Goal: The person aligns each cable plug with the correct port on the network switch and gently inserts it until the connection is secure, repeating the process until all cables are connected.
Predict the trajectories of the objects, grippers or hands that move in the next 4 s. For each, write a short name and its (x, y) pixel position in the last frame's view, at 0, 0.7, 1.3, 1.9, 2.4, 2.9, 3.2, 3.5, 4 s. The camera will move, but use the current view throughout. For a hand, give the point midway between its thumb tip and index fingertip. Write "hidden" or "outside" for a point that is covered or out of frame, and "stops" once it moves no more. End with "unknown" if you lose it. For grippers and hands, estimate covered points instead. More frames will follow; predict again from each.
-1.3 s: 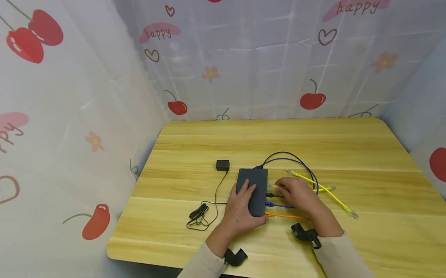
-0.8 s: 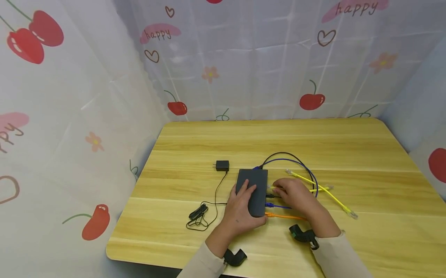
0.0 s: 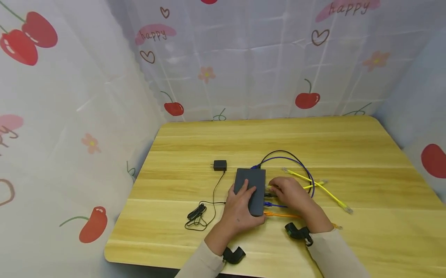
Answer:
yellow ethernet cable: (307, 188) (285, 191) stops
yellow ethernet cable: (320, 186) (320, 186) (323, 190) (324, 193) (323, 194) (320, 195) stops
right hand: (271, 188) (288, 177) (290, 174) (288, 172) (282, 174) (277, 179) (277, 180) stops

